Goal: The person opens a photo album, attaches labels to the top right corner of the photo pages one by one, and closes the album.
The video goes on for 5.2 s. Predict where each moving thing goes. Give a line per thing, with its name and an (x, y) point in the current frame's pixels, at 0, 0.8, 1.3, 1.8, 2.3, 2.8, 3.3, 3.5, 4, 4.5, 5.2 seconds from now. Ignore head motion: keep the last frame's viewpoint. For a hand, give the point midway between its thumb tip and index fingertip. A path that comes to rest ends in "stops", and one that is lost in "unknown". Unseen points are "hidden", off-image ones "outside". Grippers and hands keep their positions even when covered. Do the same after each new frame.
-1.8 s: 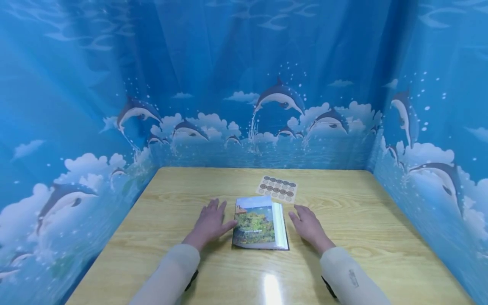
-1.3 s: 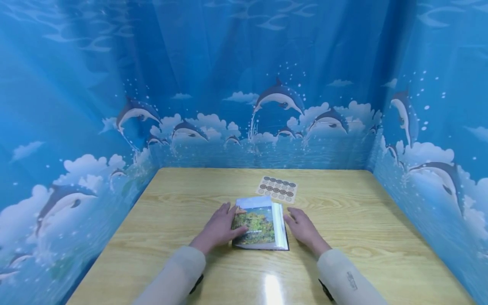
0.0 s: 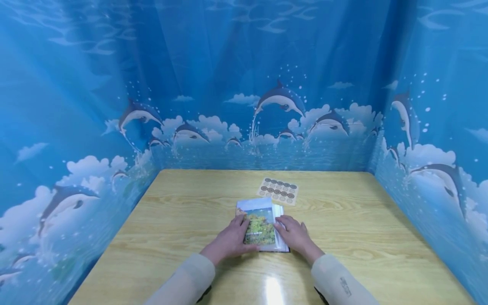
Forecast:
photo album: (261, 225) (260, 225) (256, 224) (244, 223) (240, 224) stops
left hand: (254, 233) (248, 228) (230, 219) (201, 214) (194, 223) (202, 220) (234, 221) (244, 226) (252, 234) stops

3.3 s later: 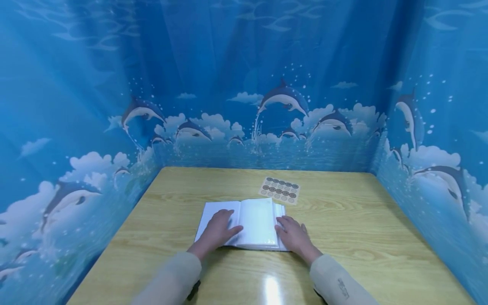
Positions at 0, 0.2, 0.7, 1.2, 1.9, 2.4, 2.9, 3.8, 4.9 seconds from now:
left hand: (236, 220) (246, 225) (253, 233) (252, 228) (253, 232) (249, 229) (242, 220) (234, 211) (208, 216)

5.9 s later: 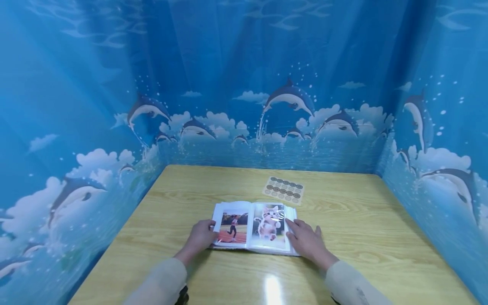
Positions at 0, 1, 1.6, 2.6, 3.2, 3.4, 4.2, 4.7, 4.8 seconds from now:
photo album: (252, 227) (270, 237) stops
left hand: (215, 231) (231, 239) (231, 244) (240, 224) (241, 216) (242, 215) (249, 211) (253, 207) (254, 205)
right hand: (287, 227) (307, 237) (309, 239) (301, 207) (297, 195) (294, 196) (297, 196) stops

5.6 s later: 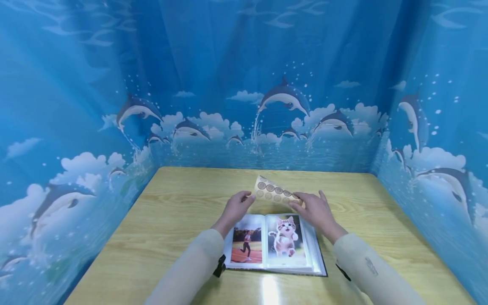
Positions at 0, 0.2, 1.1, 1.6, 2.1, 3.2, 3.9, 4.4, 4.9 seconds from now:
sheet of round stickers: (275, 192) (271, 198) (270, 189) (273, 187) (270, 196) (262, 204) (258, 197) (258, 198) (266, 199)
left hand: (252, 193) (252, 191) (252, 197) (254, 198) (259, 203) (264, 204) (263, 205) (261, 206) (256, 205)
right hand: (291, 199) (289, 203) (291, 195) (290, 192) (289, 190) (264, 204) (262, 205) (263, 205) (267, 203)

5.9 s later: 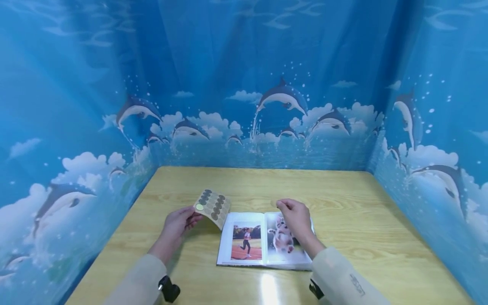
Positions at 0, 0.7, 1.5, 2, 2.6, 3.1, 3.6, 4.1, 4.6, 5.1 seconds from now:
sheet of round stickers: (213, 208) (195, 216) stops
round sticker label: (274, 203) (276, 203) (273, 204) (270, 204) (268, 204) (266, 206) (263, 209) (260, 212) (258, 215) (255, 220)
left hand: (195, 209) (171, 226) (183, 214) (226, 223) (239, 239) stops
right hand: (277, 202) (278, 203) (276, 204) (273, 204) (270, 203) (268, 205) (265, 208) (261, 211) (258, 214) (255, 221)

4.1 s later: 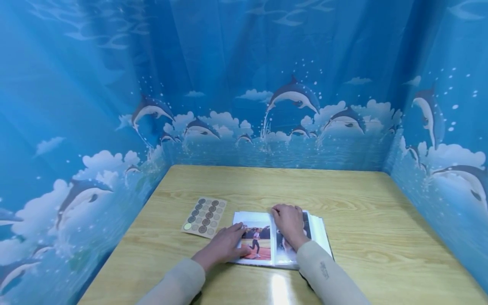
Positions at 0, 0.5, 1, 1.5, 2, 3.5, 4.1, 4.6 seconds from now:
right hand: (271, 211) (267, 214) (265, 220) (262, 225) stops

